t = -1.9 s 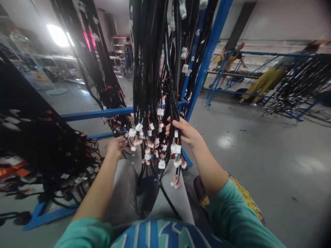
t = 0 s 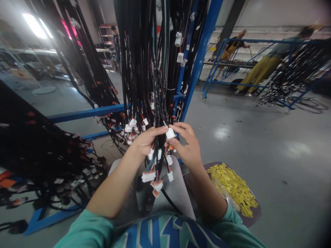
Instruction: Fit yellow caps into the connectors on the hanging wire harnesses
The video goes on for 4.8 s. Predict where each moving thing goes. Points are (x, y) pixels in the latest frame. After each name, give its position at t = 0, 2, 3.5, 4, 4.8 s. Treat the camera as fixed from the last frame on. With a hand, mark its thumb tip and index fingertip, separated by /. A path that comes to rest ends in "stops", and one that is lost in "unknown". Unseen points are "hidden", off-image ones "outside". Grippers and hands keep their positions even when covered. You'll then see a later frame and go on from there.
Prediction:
black wire harness bundle with white connectors: (161, 118) (148, 116) (138, 114) stops
left hand: (170, 129)/(169, 135) (156, 123)/(156, 124) (143, 124)/(147, 123) stops
right hand: (169, 137)/(168, 127) (221, 202)/(216, 200) (166, 143)/(166, 143) (163, 148)/(163, 148) (160, 148)/(159, 149)

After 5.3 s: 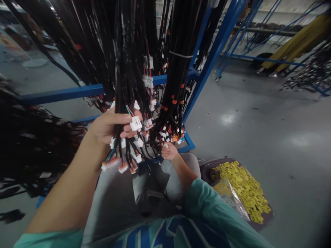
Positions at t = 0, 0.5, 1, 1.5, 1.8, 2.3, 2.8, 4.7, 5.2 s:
black wire harness bundle with white connectors: (123, 105) (123, 104) (125, 105) (126, 106) (126, 107) (125, 106) (125, 107) (145, 111) (132, 110)
black harness branch with small white connector: (165, 145) (166, 146) (167, 146) (162, 152) (159, 154) (155, 153) (154, 154) hidden hidden
left hand: (133, 119)/(142, 119) (133, 119)/(141, 119) (134, 121)/(140, 123) (136, 121)/(139, 122) (135, 122)/(138, 124) (135, 122)/(141, 123) (135, 123)/(142, 124) (145, 119)/(165, 135) (147, 125)/(159, 134)
right hand: (162, 141)/(158, 143) (162, 143)/(159, 146) (165, 143)/(159, 144) (161, 149)/(155, 148) (160, 151)/(155, 149) (156, 153)/(154, 149) (155, 153)/(153, 148) (232, 212)/(228, 207) (233, 205)/(228, 204)

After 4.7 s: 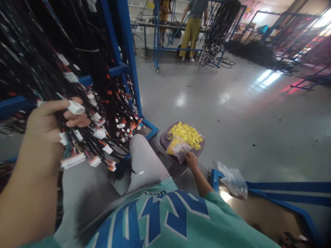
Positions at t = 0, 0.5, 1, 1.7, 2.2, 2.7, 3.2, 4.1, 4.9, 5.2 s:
black wire harness bundle with white connectors: (54, 94) (39, 94) (40, 94) (30, 103) (33, 101) (36, 97) (39, 97) (40, 97) (51, 99) (62, 104)
small yellow cap: hidden hidden hidden (79, 121) (65, 122) (63, 122) (70, 121) hidden hidden hidden
left hand: (66, 105)/(74, 103) (67, 107)/(71, 104) (64, 100)/(75, 113) (64, 117)/(63, 124) (70, 111)/(68, 125) (71, 105)/(69, 123) (74, 106)/(66, 121) (69, 102)/(67, 120) (75, 108)/(76, 119) (84, 118)/(88, 113)
right hand: (185, 155)/(183, 155) (185, 151)/(183, 152) (185, 135)/(186, 138) (80, 120)/(75, 120) (70, 121)/(63, 123) (68, 121)/(63, 123) (74, 118)/(72, 122) (91, 111)/(89, 107) (99, 133)/(98, 134) (102, 119)/(100, 127)

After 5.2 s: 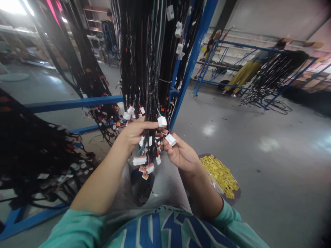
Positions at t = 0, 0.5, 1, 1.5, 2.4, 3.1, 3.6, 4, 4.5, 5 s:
black wire harness bundle with white connectors: (152, 112) (155, 122) (157, 121) (165, 119) (166, 119) (164, 121) stops
left hand: (160, 126)/(162, 123) (165, 139)/(165, 131) (170, 136)/(167, 132) (178, 131)/(171, 132) (176, 131)/(173, 133) (177, 135)/(175, 133) (176, 136)/(174, 132) (176, 136)/(174, 132) stops
right hand: (169, 131)/(165, 136) (169, 128)/(170, 133) (170, 125)/(172, 131) unknown

